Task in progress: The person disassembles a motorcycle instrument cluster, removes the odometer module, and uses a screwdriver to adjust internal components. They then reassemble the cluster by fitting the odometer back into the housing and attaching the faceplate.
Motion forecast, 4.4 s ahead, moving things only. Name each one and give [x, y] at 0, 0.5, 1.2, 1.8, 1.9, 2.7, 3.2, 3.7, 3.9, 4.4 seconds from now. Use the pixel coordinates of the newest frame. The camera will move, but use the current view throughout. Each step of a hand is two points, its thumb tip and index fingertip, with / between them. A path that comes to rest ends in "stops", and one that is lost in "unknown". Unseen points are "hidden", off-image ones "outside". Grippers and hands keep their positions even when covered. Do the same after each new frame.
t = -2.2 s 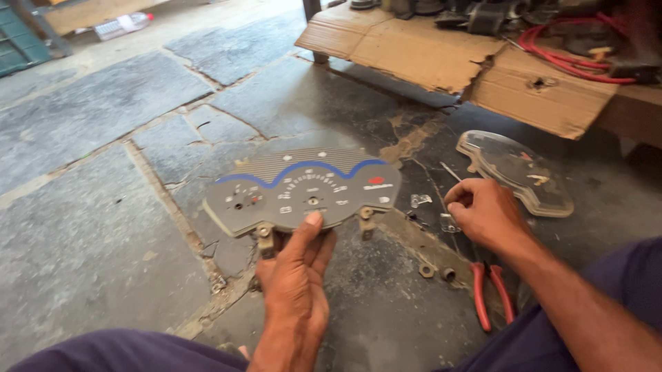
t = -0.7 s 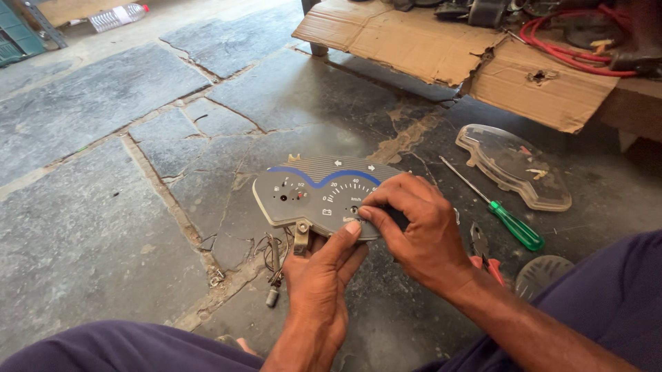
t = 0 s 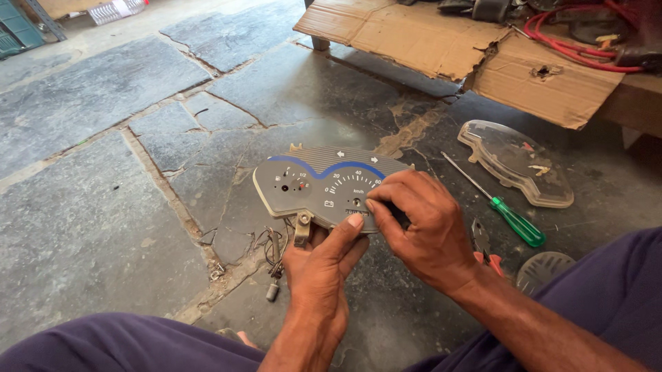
left hand: [356, 221]/[337, 205] [356, 219]/[339, 204] [358, 222]/[341, 204] [362, 226]/[345, 208] [361, 225]/[345, 209] [363, 224]/[347, 207] [354, 222]/[344, 206] [333, 212]/[338, 203] stops

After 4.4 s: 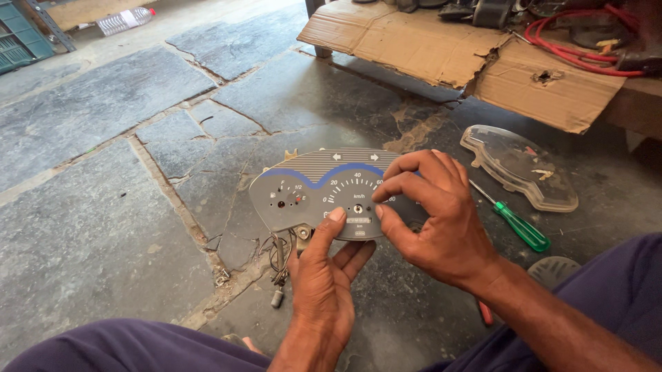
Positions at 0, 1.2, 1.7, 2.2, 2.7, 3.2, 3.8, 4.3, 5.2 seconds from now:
grey instrument cluster with blue-striped faceplate: [345, 194] [345, 194] [345, 194] [346, 192] [348, 193] [345, 194] [346, 194] [282, 179] [301, 184]
left hand: [335, 214]/[330, 205] [340, 215]/[333, 208] [338, 216]/[331, 208] [340, 215]/[333, 208] [338, 215]/[333, 208] [335, 213]/[331, 206] [337, 215]/[328, 206] [269, 200]/[270, 200] [276, 208]/[284, 201]
right hand: [382, 213]/[382, 199] [377, 219]/[374, 201] [375, 216]/[381, 202] [376, 218]/[380, 207] [366, 214]/[379, 202] [374, 217]/[374, 204] [369, 212]/[380, 205] [440, 181]/[441, 176] [427, 225]/[428, 221]

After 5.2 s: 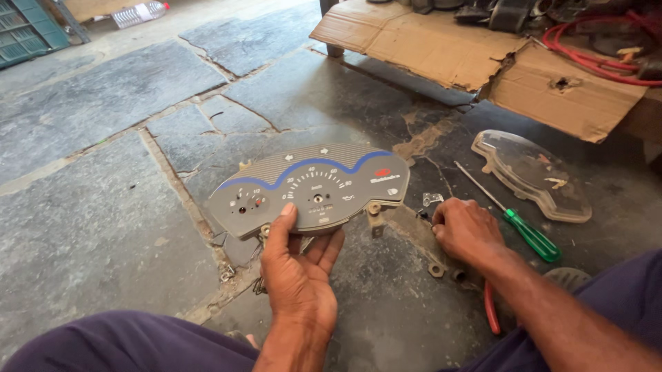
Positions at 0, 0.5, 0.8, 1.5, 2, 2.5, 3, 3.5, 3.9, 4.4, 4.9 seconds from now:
grey instrument cluster with blue-striped faceplate: [310, 188] [320, 190] [327, 196] [317, 202] [335, 201] [336, 196] [355, 191] [360, 194] stops
left hand: [285, 212]/[293, 204] [294, 212]/[304, 208] [301, 215]/[311, 213] [293, 219]/[301, 219] [309, 218]/[317, 220] [307, 213]/[318, 213] [335, 212]/[334, 207] [338, 213]/[337, 207] [343, 216]/[337, 206] [341, 217]/[337, 207] [349, 217]/[342, 209]
right hand: [436, 231]/[436, 226] [429, 222]/[441, 222] [439, 205]/[449, 201] [414, 210]/[412, 203] [417, 168]/[419, 167] [433, 158]/[432, 156] [462, 164]/[456, 158] [464, 164]/[457, 160] [460, 164]/[454, 162] [512, 143]/[488, 155] [416, 172]/[412, 162]

